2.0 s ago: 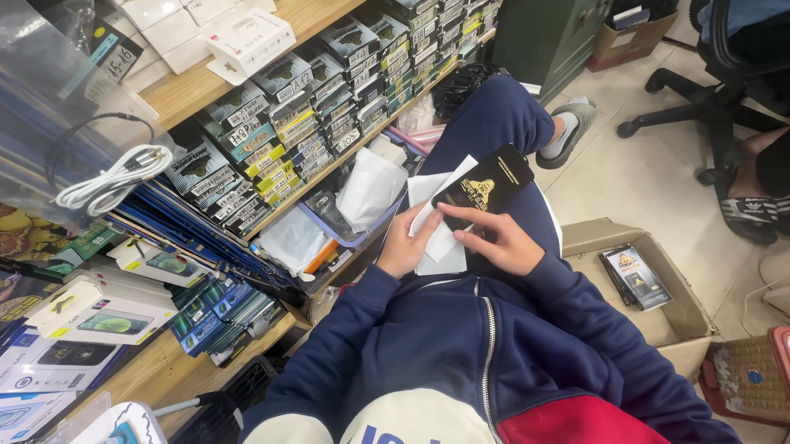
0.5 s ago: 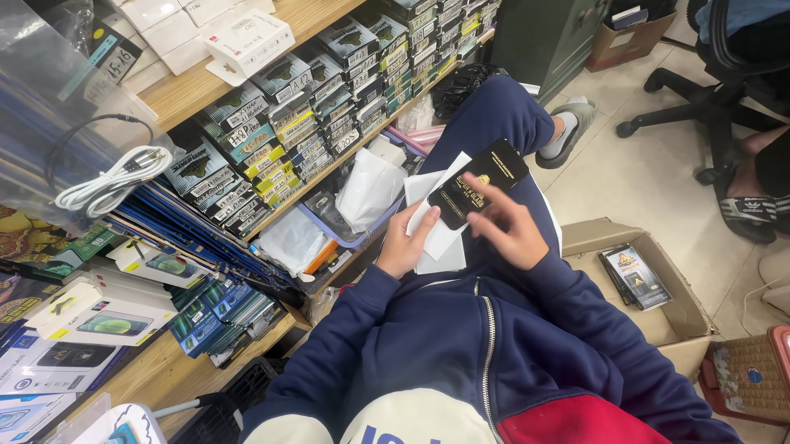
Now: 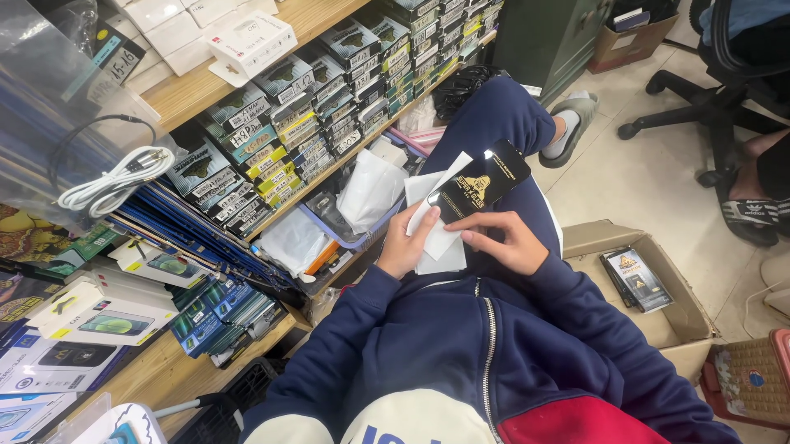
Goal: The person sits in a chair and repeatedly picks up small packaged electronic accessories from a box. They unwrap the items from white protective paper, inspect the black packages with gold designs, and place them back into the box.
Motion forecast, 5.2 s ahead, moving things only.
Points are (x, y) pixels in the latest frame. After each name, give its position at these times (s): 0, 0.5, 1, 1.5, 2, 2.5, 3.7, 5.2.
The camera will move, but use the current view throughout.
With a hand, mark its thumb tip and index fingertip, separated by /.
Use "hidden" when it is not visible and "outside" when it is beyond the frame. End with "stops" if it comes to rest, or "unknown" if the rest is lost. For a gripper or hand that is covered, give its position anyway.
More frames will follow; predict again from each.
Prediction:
black screen protector with gold print: (479, 185) (479, 183) (496, 185) (484, 202) (491, 187) (514, 162) (474, 189) hidden
white paper sleeve: (434, 215) (435, 213) (453, 227) (448, 246) (453, 246) (456, 246) (453, 246) (610, 198)
stack of white paper sleeves: (433, 231) (434, 229) (433, 222) (430, 214) (432, 212) (434, 210) (431, 207) (444, 227)
left hand: (438, 208)/(443, 221) (443, 201)/(444, 223) (434, 205)/(451, 203) (436, 209)/(453, 206) (447, 213)/(453, 213) (452, 214)/(455, 217) (460, 221)/(461, 217) (450, 216)/(466, 209)
right hand: (462, 235)/(446, 229) (514, 186)/(540, 148) (500, 191)/(496, 187) (487, 207)/(490, 210) (497, 188)/(500, 188) (515, 181)/(524, 161) (476, 212)/(498, 157) (643, 199)/(662, 188)

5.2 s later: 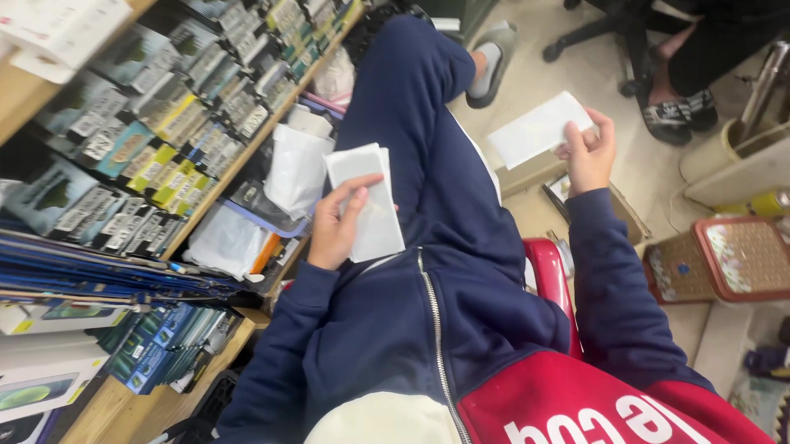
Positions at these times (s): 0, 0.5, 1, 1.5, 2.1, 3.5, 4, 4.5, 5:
white paper sleeve: (539, 130) (560, 256) (563, 255) (563, 253) hidden hidden hidden hidden hidden
left hand: (370, 191)/(387, 178) (374, 190)/(391, 178) (373, 192)/(389, 180) (371, 189)/(388, 178) (375, 191)/(393, 177) (377, 197)/(386, 181) (376, 196)/(375, 167) (380, 197)/(375, 173) (387, 206)/(384, 182)
right hand: (569, 124)/(586, 110) (567, 263)/(576, 253) (555, 266)/(576, 258) (547, 266)/(553, 264) (538, 216)/(544, 218) (394, 169)/(395, 141) (402, 162)/(402, 144) (411, 151)/(408, 139) (415, 147)/(403, 148)

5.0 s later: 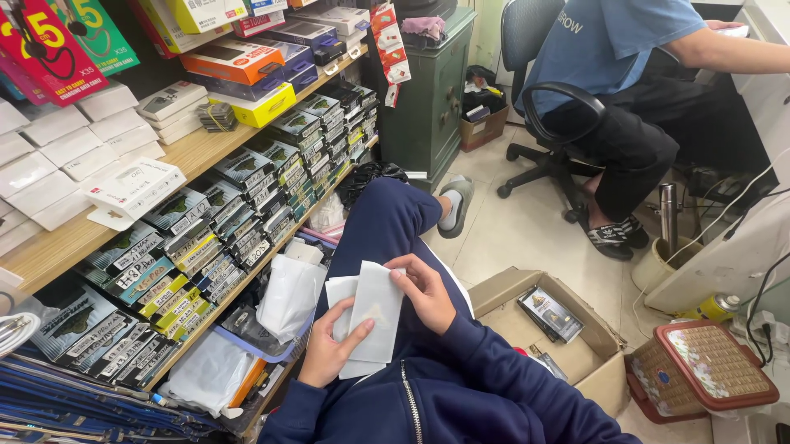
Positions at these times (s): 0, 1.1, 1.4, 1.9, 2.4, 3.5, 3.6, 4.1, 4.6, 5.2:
left hand: (372, 322)/(369, 301) (374, 323)/(374, 309) (376, 325)/(376, 312) (375, 324)/(377, 316) (373, 321)/(376, 311) (362, 315)/(371, 317) (362, 315)/(372, 314) (354, 311)/(364, 315) stops
right hand: (394, 271)/(384, 272) (390, 277)/(390, 286) (402, 264)/(399, 276) (400, 265)/(394, 273) (404, 262)/(395, 270) (398, 271)/(391, 271) (396, 271)/(389, 268) (384, 292)/(369, 262) (383, 290)/(368, 264) (365, 324)/(343, 300)

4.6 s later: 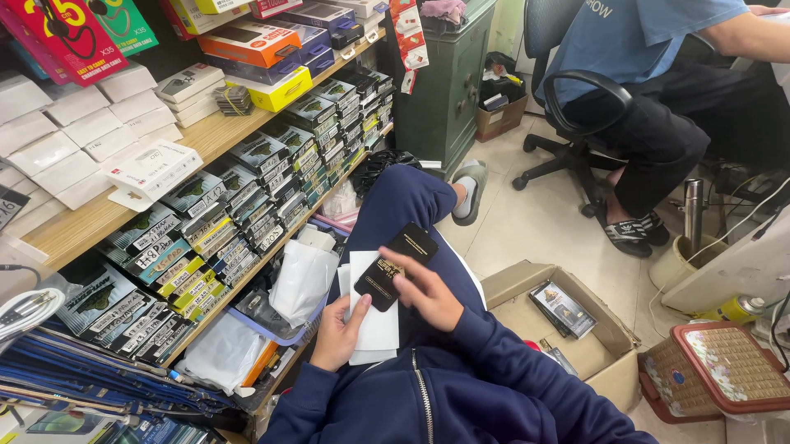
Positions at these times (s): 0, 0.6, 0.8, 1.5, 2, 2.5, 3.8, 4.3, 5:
right hand: (397, 278)/(382, 251) (378, 311)/(357, 287) (384, 298)/(365, 273) (377, 312)/(357, 287) (410, 263)/(415, 223) (380, 313)/(361, 287) (388, 293)/(373, 263) (409, 265)/(415, 224) (385, 294)/(366, 273)

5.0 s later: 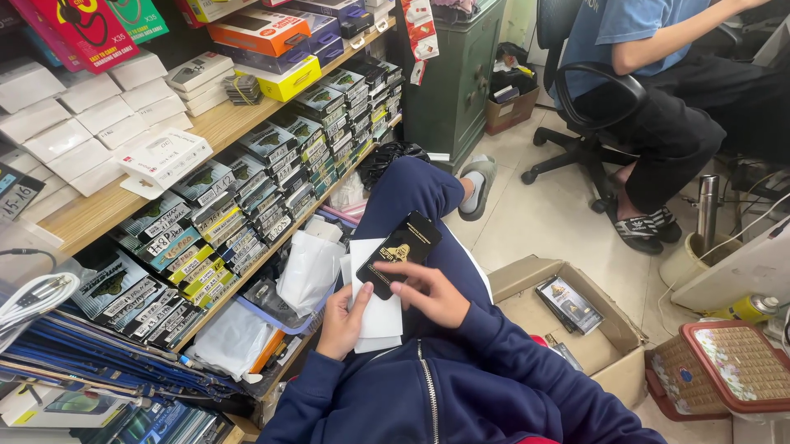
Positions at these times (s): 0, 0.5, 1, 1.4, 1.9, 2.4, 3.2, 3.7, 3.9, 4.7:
right hand: (393, 286)/(373, 264) (420, 256)/(434, 214) (389, 296)/(372, 274) (390, 299)/(370, 285) (391, 293)/(375, 291) (417, 257)/(425, 215) (390, 292)/(372, 271) (412, 261)/(421, 213) (396, 276)/(393, 230) (385, 298)/(368, 265)

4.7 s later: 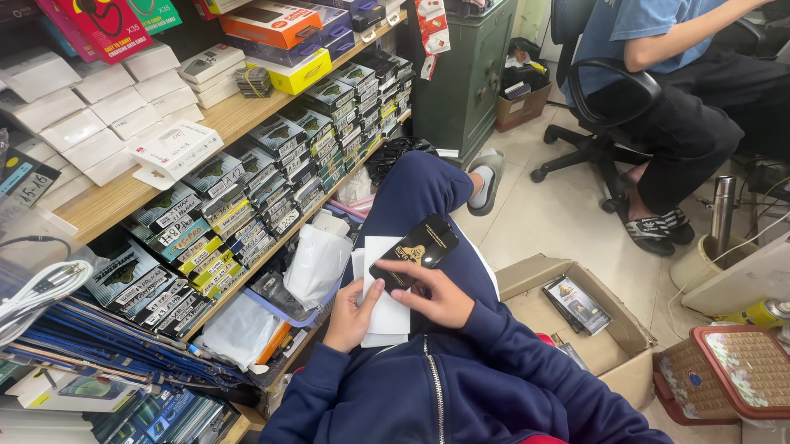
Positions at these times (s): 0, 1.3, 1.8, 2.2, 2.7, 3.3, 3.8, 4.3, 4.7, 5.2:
black screen protector with gold print: (413, 255) (409, 253) (406, 251) (406, 251) (399, 246) (398, 243) (400, 247) (409, 254) stops
left hand: (383, 281)/(383, 304) (384, 274)/(383, 301) (380, 273)/(382, 297) (379, 273)/(382, 296) (373, 268)/(379, 290) (370, 272)/(377, 287) (374, 268)/(380, 287) (383, 273)/(386, 296) stops
right hand: (392, 293)/(376, 260) (413, 257)/(429, 205) (396, 286)/(388, 240) (400, 284)/(383, 254) (402, 279)/(385, 252) (393, 295)/(377, 290) (410, 267)/(397, 245) (424, 254)/(427, 213) (394, 292)/(376, 274) (419, 262)/(420, 225)

